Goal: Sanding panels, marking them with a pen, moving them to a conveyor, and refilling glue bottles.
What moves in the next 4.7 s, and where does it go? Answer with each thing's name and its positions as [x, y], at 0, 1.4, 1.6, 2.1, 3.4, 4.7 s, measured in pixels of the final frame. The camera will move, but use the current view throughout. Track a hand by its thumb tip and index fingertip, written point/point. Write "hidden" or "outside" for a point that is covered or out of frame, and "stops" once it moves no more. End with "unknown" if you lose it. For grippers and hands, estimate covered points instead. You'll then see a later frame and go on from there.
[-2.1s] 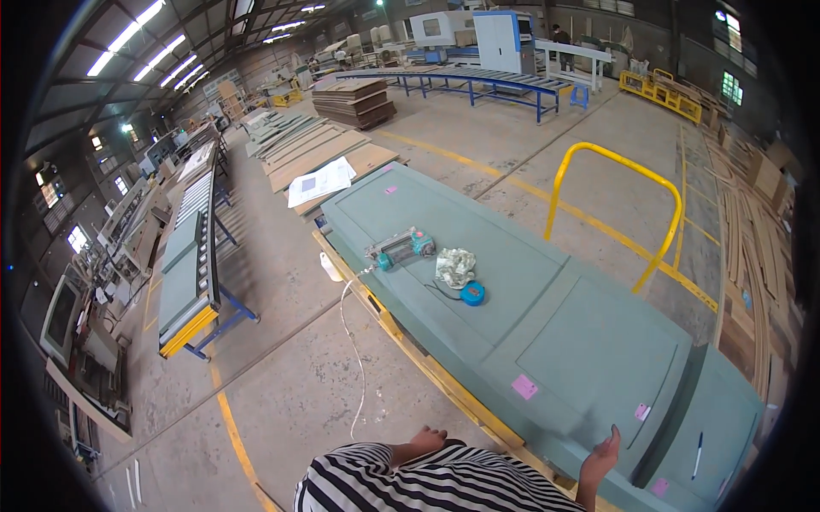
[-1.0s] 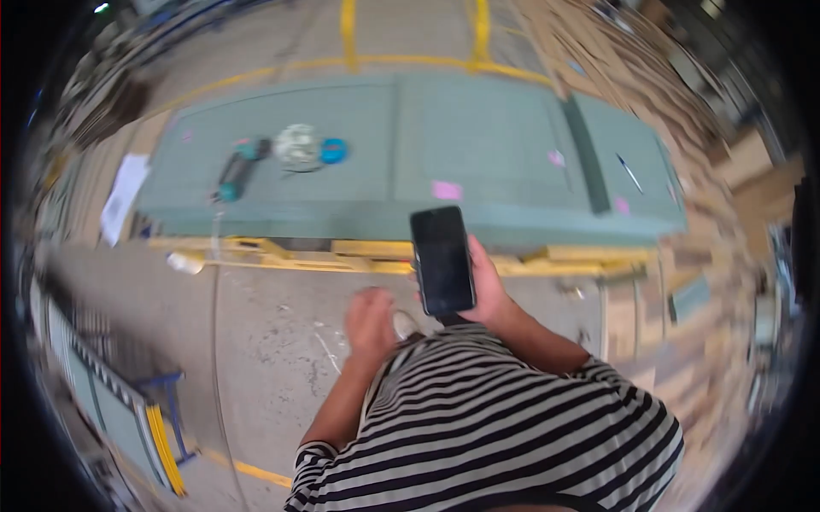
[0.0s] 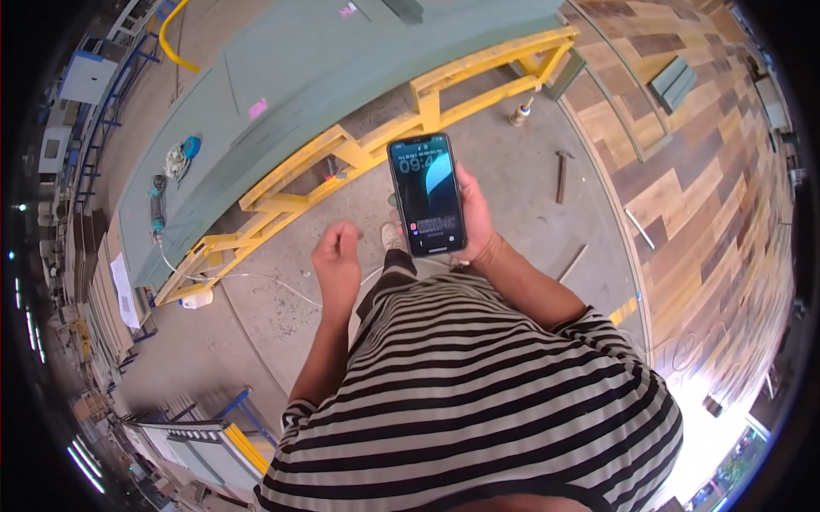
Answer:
black smartphone: [427, 195] [358, 241] hidden hidden hidden hidden
left hand: [349, 228]/[355, 225] [331, 263]/[343, 255] [340, 249]/[350, 244] [331, 270]/[336, 275] [403, 353]/[409, 362] [340, 361]/[346, 358]
right hand: [455, 160]/[400, 171] [357, 224]/[363, 228] [409, 214]/[416, 216] [482, 332]/[471, 326] [528, 273]/[524, 270] [447, 225]/[460, 232]

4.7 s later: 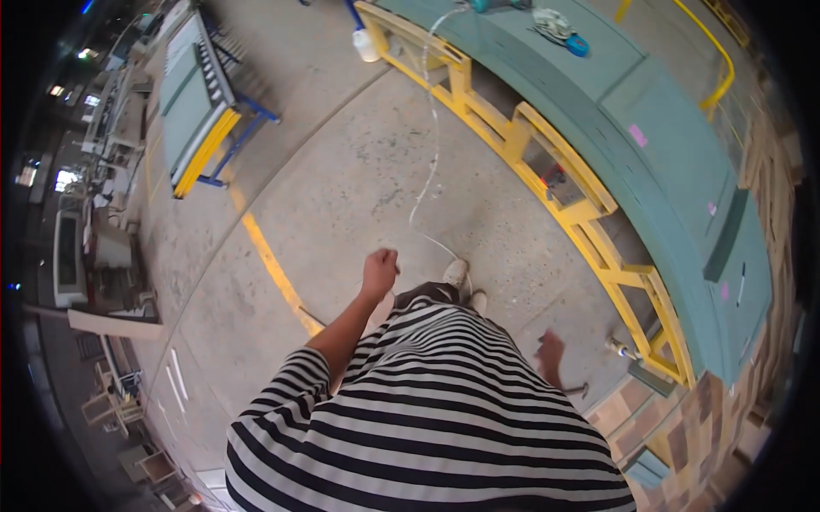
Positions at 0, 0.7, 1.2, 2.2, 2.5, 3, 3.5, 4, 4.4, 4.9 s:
large white glue jug: [365, 45] [365, 45] [365, 45] [365, 45] [364, 47] [360, 51] [362, 82] [365, 133] [417, 222] [493, 280]
round blue jug cap: hidden hidden hidden hidden hidden [351, 66] [361, 88] [376, 123] [436, 205] [536, 254]
left hand: [393, 253]/[397, 258] [328, 291]/[331, 295] [292, 210]/[297, 213] [345, 73]/[344, 77] [353, 69]/[350, 73] [353, 64]/[348, 63] [374, 63]/[384, 63] [361, 128]/[363, 124] [417, 208]/[419, 207] [514, 271]/[518, 265]
right hand: [545, 327]/[537, 338] [174, 284]/[170, 313] [186, 105]/[174, 124] outside outside outside [263, 198]/[259, 193] [274, 251]/[272, 248] [277, 314]/[276, 304] [359, 399]/[356, 393]

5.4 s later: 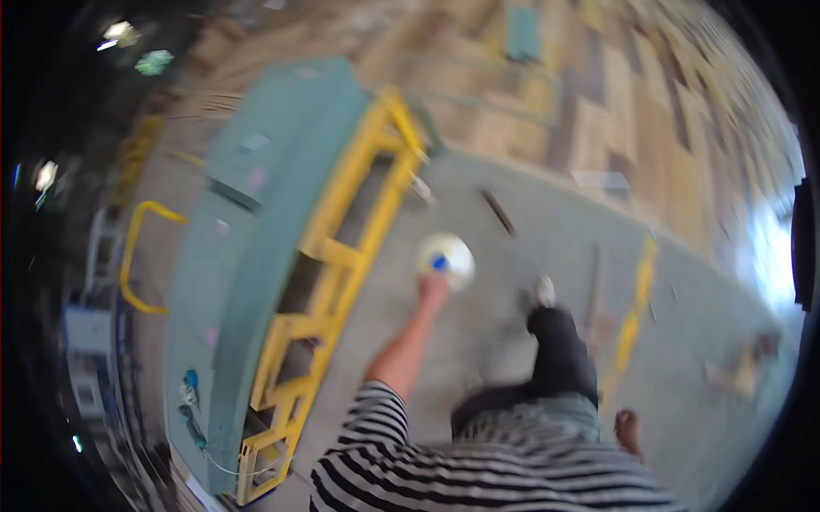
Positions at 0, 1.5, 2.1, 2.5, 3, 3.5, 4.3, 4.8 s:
large white glue jug: [445, 260] [432, 239] stops
small labelled glue bottle: [423, 192] [418, 192] [462, 191] [482, 194] [482, 190] [483, 194] [472, 203] [464, 207]
blue cap with long glue nozzle: hidden [401, 195] [437, 169] [448, 172] [446, 182] [429, 189] [437, 230] [429, 207]
round blue jug cap: [439, 264] [417, 230] stops
left hand: [443, 272]/[433, 274] [414, 231]/[406, 225] [450, 181]/[443, 177] [466, 184]/[461, 176] [473, 198]/[463, 184] [453, 192]/[454, 188] [459, 228]/[448, 230] [453, 208]/[451, 204]
right hand: [617, 415]/[617, 418] [419, 206]/[419, 191] [462, 200]/[449, 189] [482, 193]/[464, 200] [479, 208]/[458, 193] [477, 206]/[460, 211] [462, 218]/[459, 208] [464, 223]/[458, 209]

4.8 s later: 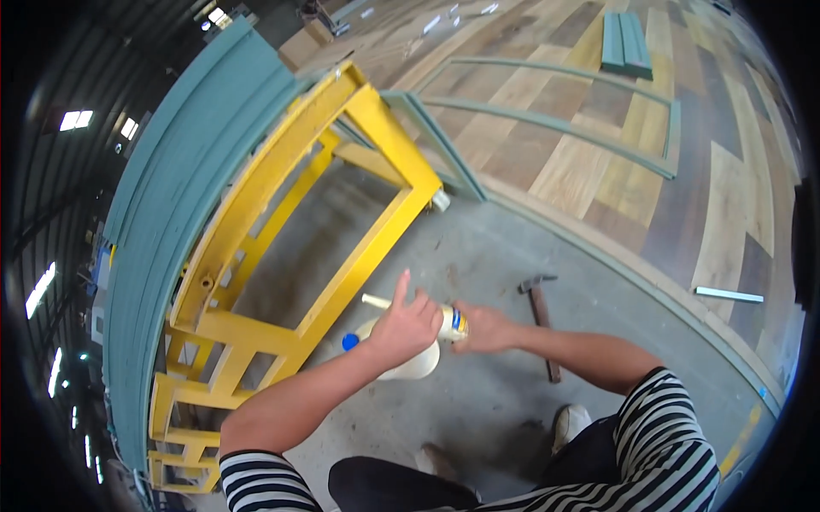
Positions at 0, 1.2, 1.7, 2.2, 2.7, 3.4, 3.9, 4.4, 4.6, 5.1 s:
large white glue jug: [405, 358] [405, 358] [405, 358] [405, 358] [405, 358] [402, 340] [410, 336] [408, 324] stops
small labelled glue bottle: [455, 324] [488, 275] [509, 284] [514, 309] [502, 289] stops
blue cap with long glue nozzle: [379, 302] [406, 347] [473, 401] [477, 388] stops
round blue jug cap: [350, 342] [350, 342] [350, 342] [350, 342] [350, 342] [379, 306] [394, 293] [415, 294] [423, 313] [412, 321]
left hand: [428, 319]/[427, 311] [437, 339]/[425, 328] [496, 403]/[496, 379] [424, 401]/[420, 401] [362, 376]/[359, 371] [388, 328]/[383, 320] [404, 314]/[396, 307] [422, 314]/[413, 306] [425, 334]/[419, 324] [416, 338]/[408, 334]
right hand: [454, 350]/[456, 314] [487, 297]/[494, 264] [499, 308]/[512, 279] [508, 323]/[509, 294] [509, 307]/[512, 275] [377, 321]/[389, 305] [389, 300]/[401, 289] [411, 298]/[427, 287] [421, 323]/[433, 306] [428, 338]/[409, 324]

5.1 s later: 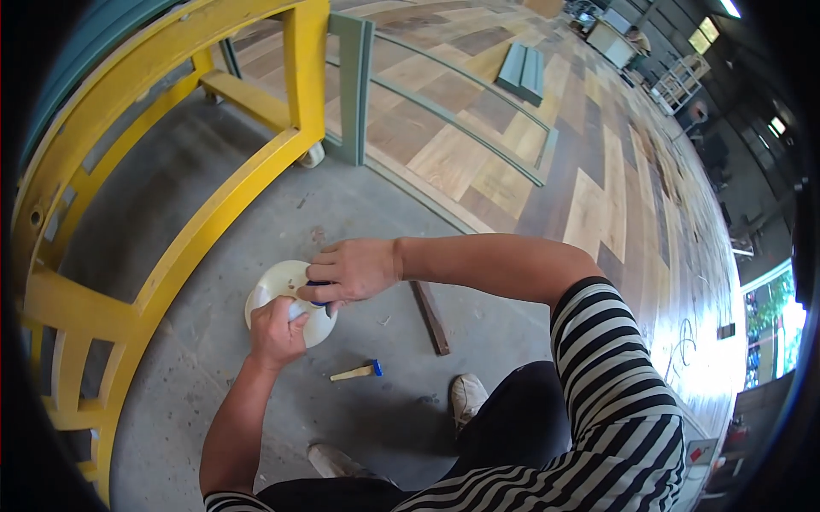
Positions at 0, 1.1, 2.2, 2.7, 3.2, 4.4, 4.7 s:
large white glue jug: [290, 303] [318, 296] [312, 280] stops
round blue jug cap: [316, 289] [431, 196] [423, 202] stops
left hand: [307, 314]/[297, 309] [346, 248]/[329, 245] [360, 254]/[343, 247] [362, 255]/[345, 247] [363, 254]/[346, 246] [367, 252]/[350, 244] [369, 252]/[351, 244]
right hand: [333, 312]/[310, 294] [436, 190]/[428, 189] [426, 193]/[422, 191] [422, 193]/[419, 191] stops

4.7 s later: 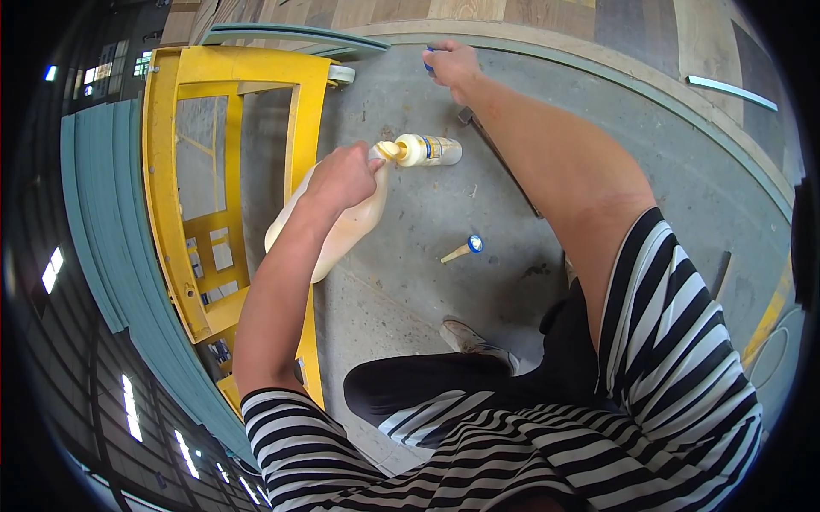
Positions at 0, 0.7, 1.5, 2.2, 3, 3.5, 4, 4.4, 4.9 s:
large white glue jug: [332, 219] [324, 223] [320, 221] [317, 220] [347, 225] [369, 222] [373, 218] stops
round blue jug cap: [432, 60] [431, 63] [427, 64] [423, 65] [434, 60] [444, 58] [439, 69] [431, 81] [427, 85]
right hand: [422, 55]/[426, 50] [420, 58]/[424, 53] [417, 59]/[420, 52] [414, 60]/[417, 54] [425, 55]/[430, 51] [433, 55]/[438, 49] [430, 68]/[435, 64] [422, 81]/[424, 76] [420, 86]/[422, 79]

